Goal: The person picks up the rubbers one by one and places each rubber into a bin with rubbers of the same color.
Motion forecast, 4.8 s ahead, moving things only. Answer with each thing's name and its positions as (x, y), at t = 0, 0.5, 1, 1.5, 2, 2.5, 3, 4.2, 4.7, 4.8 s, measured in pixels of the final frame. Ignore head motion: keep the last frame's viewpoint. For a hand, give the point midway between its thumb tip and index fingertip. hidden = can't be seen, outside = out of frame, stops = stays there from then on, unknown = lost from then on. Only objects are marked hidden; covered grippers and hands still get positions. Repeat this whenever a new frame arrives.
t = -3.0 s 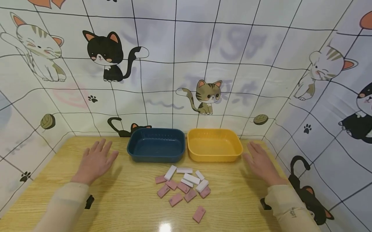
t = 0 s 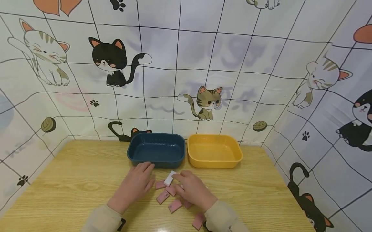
white rectangular eraser: (170, 179) (170, 178) (170, 177) (170, 177) (175, 174) (187, 166) (195, 157) stops
left hand: (156, 171) (159, 175) (159, 176) (159, 176) (161, 177) (166, 178) (169, 178) (177, 179) (181, 177) (182, 177)
right hand: (176, 181) (169, 185) (167, 185) (171, 184) (177, 181) (189, 174) (197, 164) (195, 154) (195, 159) (195, 160)

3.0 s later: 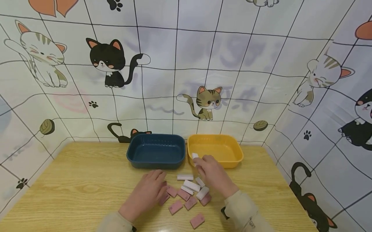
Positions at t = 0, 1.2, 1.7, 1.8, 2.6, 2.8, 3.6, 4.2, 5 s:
left hand: (169, 179) (177, 180) (181, 178) (183, 178) (186, 174) (184, 174) (180, 181) (180, 190) (183, 194)
right hand: (197, 165) (195, 155) (196, 159) (196, 160) (195, 157) (194, 161) (194, 173) (193, 178) (192, 178)

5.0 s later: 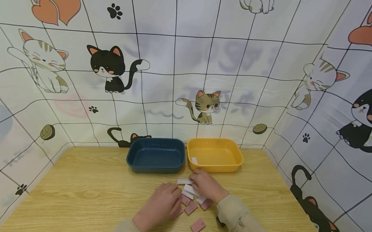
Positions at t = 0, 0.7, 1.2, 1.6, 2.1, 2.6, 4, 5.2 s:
white rectangular eraser: (184, 182) (186, 179) (190, 174) (194, 167) (198, 160) (199, 158) (201, 161) (201, 161)
left hand: (183, 198) (183, 197) (184, 195) (185, 195) (186, 191) (190, 184) (189, 183) (187, 186)
right hand: (192, 182) (193, 181) (197, 176) (202, 170) (205, 163) (206, 160) (206, 161) (209, 178)

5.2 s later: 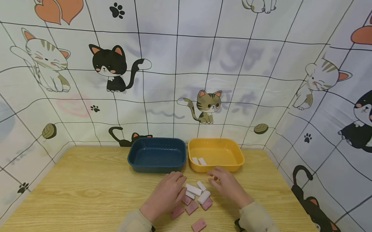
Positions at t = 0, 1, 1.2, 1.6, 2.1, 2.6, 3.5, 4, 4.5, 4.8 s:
white rectangular eraser: (204, 197) (203, 197) (203, 197) (203, 198) (204, 199) (205, 200) (207, 196) (207, 187) (208, 174) (210, 169)
left hand: (188, 185) (191, 187) (191, 187) (190, 187) (190, 187) (191, 187) (191, 187) (192, 187) (194, 185) (196, 184)
right hand: (210, 177) (209, 193) (208, 194) (208, 195) (209, 198) (211, 200) (210, 198) (211, 188) (213, 177) (214, 172)

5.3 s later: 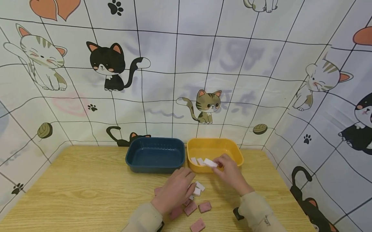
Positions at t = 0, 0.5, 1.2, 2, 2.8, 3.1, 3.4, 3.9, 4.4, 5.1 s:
left hand: (197, 182) (200, 177) (201, 172) (200, 171) (196, 172) (194, 172) (193, 173) (193, 177) (193, 179) (194, 181)
right hand: (215, 166) (215, 162) (213, 161) (212, 162) (211, 155) (210, 157) (209, 162) (206, 172) (204, 181) (205, 189)

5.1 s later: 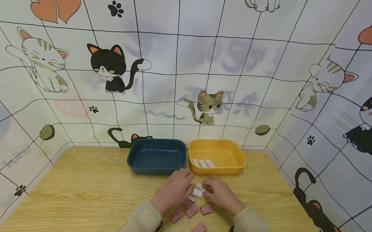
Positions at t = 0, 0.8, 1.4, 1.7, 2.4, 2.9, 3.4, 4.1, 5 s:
white rectangular eraser: (201, 188) (201, 187) (203, 183) (208, 178) (214, 168) (217, 161) (217, 159) (215, 161) (216, 162)
left hand: (196, 184) (198, 187) (198, 185) (201, 183) (202, 181) (202, 180) (203, 180) (202, 180) (198, 179)
right hand: (207, 191) (206, 191) (209, 186) (213, 181) (220, 172) (222, 164) (222, 162) (221, 162) (217, 158)

